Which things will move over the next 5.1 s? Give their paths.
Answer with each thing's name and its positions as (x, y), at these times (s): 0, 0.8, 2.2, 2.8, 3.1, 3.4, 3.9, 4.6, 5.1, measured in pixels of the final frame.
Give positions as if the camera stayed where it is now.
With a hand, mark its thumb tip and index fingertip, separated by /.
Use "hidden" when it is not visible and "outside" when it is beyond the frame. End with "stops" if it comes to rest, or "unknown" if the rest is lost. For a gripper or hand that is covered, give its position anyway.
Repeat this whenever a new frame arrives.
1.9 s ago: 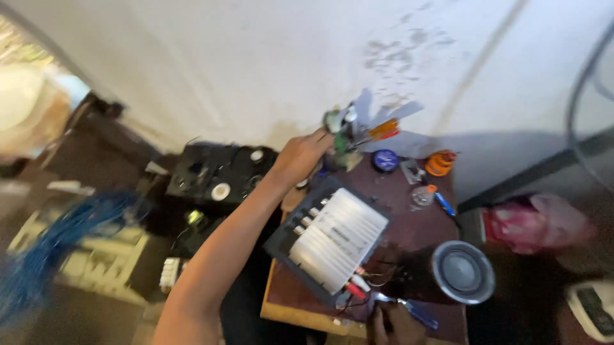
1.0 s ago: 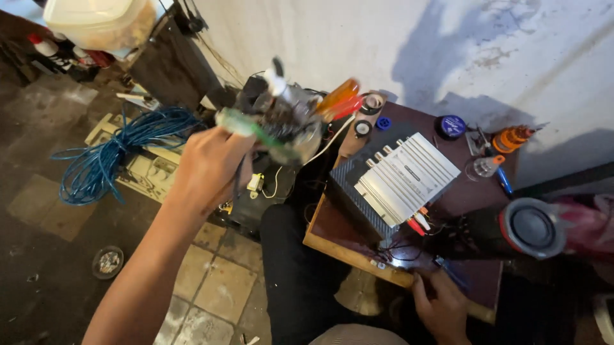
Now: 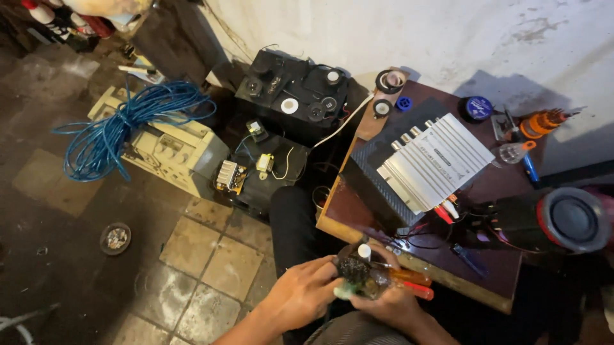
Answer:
clear plastic tool cup: (363, 274) (385, 258) (389, 285) (398, 298) (410, 290) (392, 286) (337, 239) (358, 217) (381, 214)
green toothbrush: (351, 288) (375, 297) outside outside outside (411, 334) (336, 267) (364, 232) (393, 229)
orange-handled screwdriver: (408, 277) (455, 286) (423, 276) (441, 286) (479, 283) (423, 280) (361, 222) (396, 214) (422, 217)
red-handled screwdriver: (415, 289) (461, 306) (437, 302) (462, 302) (500, 303) (454, 316) (369, 250) (401, 231) (430, 238)
steel wool ball: (351, 268) (370, 249) (372, 282) (383, 293) (398, 288) (376, 282) (331, 237) (352, 215) (374, 214)
clear-handled tester screwdriver: hidden (409, 275) (379, 299) (375, 274) (389, 263) (369, 259) (313, 215) (352, 192) (376, 193)
black cable tie: hidden hidden (355, 322) (359, 321) (375, 322) (353, 302) (303, 250) (324, 240) (350, 236)
white-capped marker: (364, 252) (392, 239) (385, 264) (392, 262) (396, 261) (399, 260) (346, 215) (374, 203) (399, 204)
black carbon-pattern box: (414, 171) (414, 171) (414, 171) (414, 171) (414, 171) (414, 171) (414, 171) (414, 171) (441, 158)
black cylindrical speaker: (556, 220) (556, 220) (556, 220) (556, 220) (556, 220) (556, 220) (556, 220) (556, 220) (567, 208)
left hand: (325, 289)/(339, 286) (379, 271)/(379, 210) (392, 296)/(386, 234) (406, 322)/(405, 256) (423, 295)/(415, 245) (408, 295)/(397, 245) (361, 254)/(349, 204) (376, 235)/(356, 167) (389, 239)/(377, 175)
right hand: (355, 283)/(362, 276) (363, 277)/(401, 220) (388, 324)/(383, 252) (413, 276)/(426, 302) (426, 269)/(433, 269) (420, 322)/(407, 246) (598, 286)/(598, 295) (463, 248)/(480, 233) (475, 238)/(489, 219)

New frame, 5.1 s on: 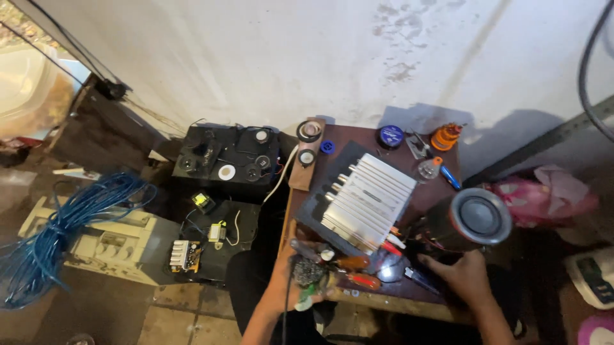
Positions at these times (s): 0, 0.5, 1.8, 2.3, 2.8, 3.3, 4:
clear plastic tool cup: (313, 269) (317, 277) (318, 310) (323, 302) (283, 288) (294, 287) (289, 295)
green toothbrush: (307, 294) (317, 302) outside (355, 344) (394, 309) (300, 237) (300, 237)
orange-handled screwdriver: (351, 262) (354, 271) (359, 302) (364, 292) (299, 261) (313, 263) (323, 266)
red-handled screwdriver: (363, 281) (367, 290) (383, 315) (384, 302) (316, 263) (331, 267) (341, 272)
steel wool ball: (306, 272) (312, 279) (310, 315) (314, 306) (278, 292) (285, 291) (287, 295)
clear-handled tester screwdriver: (304, 250) (311, 257) (303, 302) (311, 294) (259, 283) (274, 278) hidden
black cable tie: (287, 302) (294, 311) outside outside (290, 336) (304, 334) (319, 332)
white-capped marker: (327, 255) (330, 261) hidden hidden (281, 268) (291, 267) hidden
silver amplifier: (369, 201) (385, 202) (388, 206) stops
black carbon-pattern box: (352, 201) (366, 208) (371, 208) stops
black cylindrical speaker: (467, 220) (480, 210) stops
left hand: (326, 294)/(301, 231) (329, 298)/(329, 258) (329, 328)/(308, 279) (338, 315)/(312, 275) (308, 284)/(267, 261) (317, 284)/(271, 254) (319, 285)/(281, 259)
right hand: (419, 260)/(426, 237) (432, 252)/(438, 232) outside outside/(336, 336) (402, 320)/(404, 309) (334, 283)/(331, 271) (283, 288)/(266, 282)

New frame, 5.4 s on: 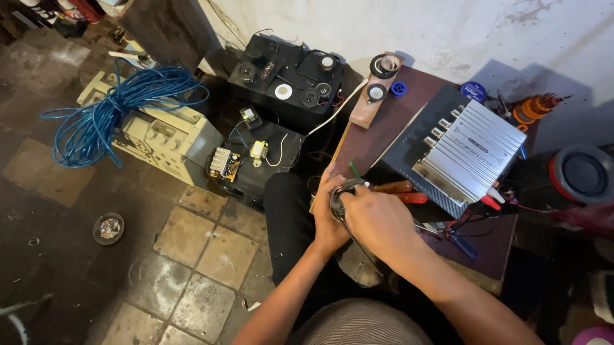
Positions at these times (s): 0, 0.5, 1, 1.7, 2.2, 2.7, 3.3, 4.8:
orange-handled screwdriver: (391, 188) (399, 176) hidden hidden (381, 173) stops
red-handled screwdriver: (411, 198) (409, 193) (407, 187) (402, 187) stops
steel wool ball: hidden (345, 197) (339, 200) (341, 197) (329, 189) (295, 197) (305, 187) (307, 195)
clear-handled tester screwdriver: hidden hidden hidden hidden (422, 185) (427, 185) (328, 170) (316, 185)
black cable tie: (363, 249) (375, 247) hidden hidden (300, 177) (321, 209) hidden (311, 168)
left hand: (370, 211)/(343, 180) (370, 209)/(340, 177) (369, 213)/(334, 174) (374, 205)/(351, 177) (325, 173)/(321, 180) (290, 179)/(285, 177) (333, 187)/(329, 187) (332, 191)/(331, 184)
right hand: (349, 206)/(351, 208) (359, 195)/(350, 184) (353, 202)/(344, 190) (348, 197)/(350, 195) (400, 173)/(389, 166) (421, 192)/(394, 162) (339, 174)/(340, 143) (338, 232)/(353, 229)

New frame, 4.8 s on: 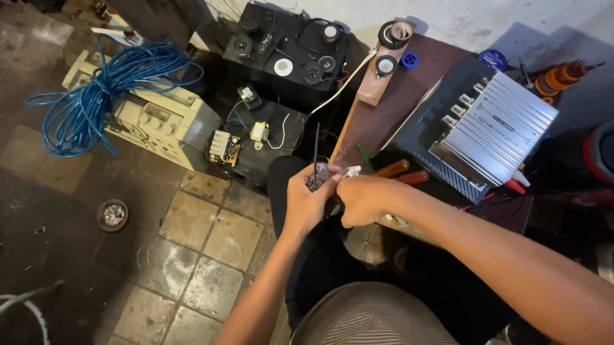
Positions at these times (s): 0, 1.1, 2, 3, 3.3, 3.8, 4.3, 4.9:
steel wool ball: (313, 182) (312, 177) (313, 176) (325, 183) (328, 182) (326, 181) (327, 181) (318, 189)
black cable tie: (316, 153) (312, 148) (311, 146) (321, 154) (323, 160) (320, 169) (319, 167) (318, 164)
left hand: (339, 177)/(338, 170) (341, 173)/(339, 168) (341, 171)/(338, 167) (349, 175)/(345, 174) (351, 175)/(346, 173) (348, 176)/(343, 174) (346, 176)/(344, 172) (348, 186)/(340, 168)
right hand: (346, 219)/(362, 217) (346, 216)/(358, 211) (334, 213)/(358, 207) (459, 165)/(450, 166) (491, 188)/(484, 187) (545, 253)/(542, 258) (511, 230)/(508, 233) (529, 248)/(526, 244)

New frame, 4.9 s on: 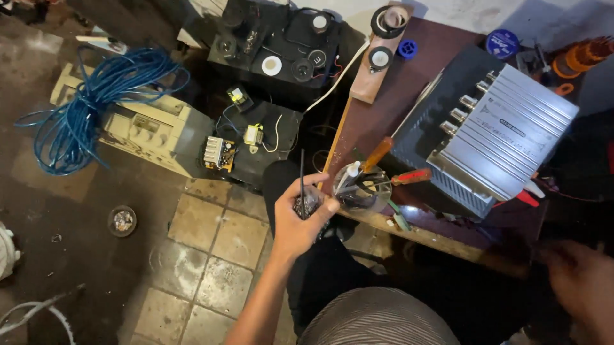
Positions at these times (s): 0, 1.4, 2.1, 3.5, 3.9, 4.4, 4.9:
orange-handled screwdriver: (377, 154) (385, 155) (384, 153) (367, 146) (369, 150) (367, 155) (366, 138)
red-handled screwdriver: (412, 176) (415, 166) (406, 155) (388, 139) (390, 146) (387, 152) (385, 134)
steel wool ball: (304, 205) (322, 203) (324, 204) hidden hidden hidden (328, 203)
clear-handled tester screwdriver: (311, 196) (336, 207) (338, 205) stops
black cable tie: (302, 177) hidden (336, 186) (322, 201) (325, 211) (323, 213) (321, 208)
white-capped marker: (352, 172) (353, 173) (353, 173) (344, 187) (344, 191) (344, 193) (345, 183)
left hand: (335, 201)/(328, 179) (340, 210)/(336, 169) (345, 216)/(337, 170) (369, 217)/(342, 171) (370, 204)/(342, 169) (367, 205)/(344, 169) (364, 208)/(338, 169)
right hand: (543, 248)/(540, 243) (349, 217)/(355, 226) (349, 214)/(357, 224) (367, 217)/(373, 194) (374, 236)/(377, 183) (372, 223)/(368, 194) (348, 189)/(353, 182)

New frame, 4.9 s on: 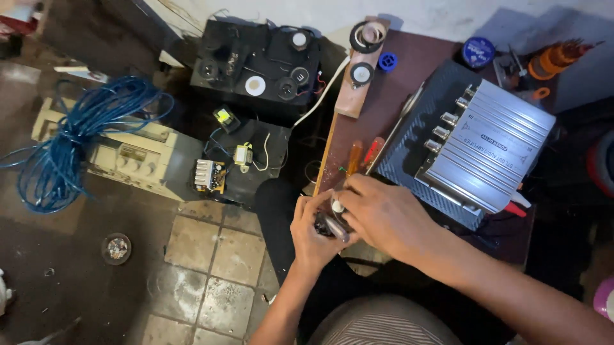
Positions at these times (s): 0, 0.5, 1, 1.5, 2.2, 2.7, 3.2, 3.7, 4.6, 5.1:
clear plastic tool cup: (343, 206) (350, 204) (367, 221) (366, 229) (364, 228) (364, 226) (360, 218) (336, 204) (347, 213) (346, 215)
orange-handled screwdriver: (354, 158) (356, 159) (344, 197) (337, 213) hidden hidden hidden hidden hidden hidden
red-handled screwdriver: (372, 152) (376, 151) (363, 184) (363, 194) hidden hidden hidden hidden hidden hidden
steel wool ball: (322, 225) (326, 225) hidden hidden hidden hidden hidden (313, 242) hidden hidden
clear-handled tester screwdriver: (336, 227) (343, 228) (358, 265) (359, 271) (370, 270) (362, 261) (354, 261) (333, 244) (347, 261) (348, 259)
black cable tie: (316, 230) (313, 225) (310, 220) (313, 228) (316, 225) (307, 223) (304, 226) (301, 226) (294, 225) (294, 227)
white-capped marker: (338, 205) (352, 204) (389, 237) (389, 231) hidden hidden (378, 226) (352, 210) (366, 225) (367, 225)
thin metal tool with amber handle: hidden hidden hidden hidden hidden hidden (420, 244) (455, 244) (391, 210) (382, 206)
left hand: (358, 226)/(329, 190) (358, 220)/(345, 202) (356, 239)/(349, 242) (371, 250)/(351, 254) (359, 243)/(364, 244) (347, 243)/(350, 235) (359, 242)/(346, 241) (351, 233)/(325, 228) (345, 246)/(338, 244) (345, 242)/(338, 244)
right hand: (341, 213)/(345, 204) (359, 217)/(360, 211) (400, 253)/(396, 249) (405, 247)/(411, 255) (360, 226)/(375, 186) (370, 251)/(381, 223) (428, 246)/(422, 234) (516, 267)/(514, 267) (405, 233)/(411, 226) (392, 233)/(391, 221)

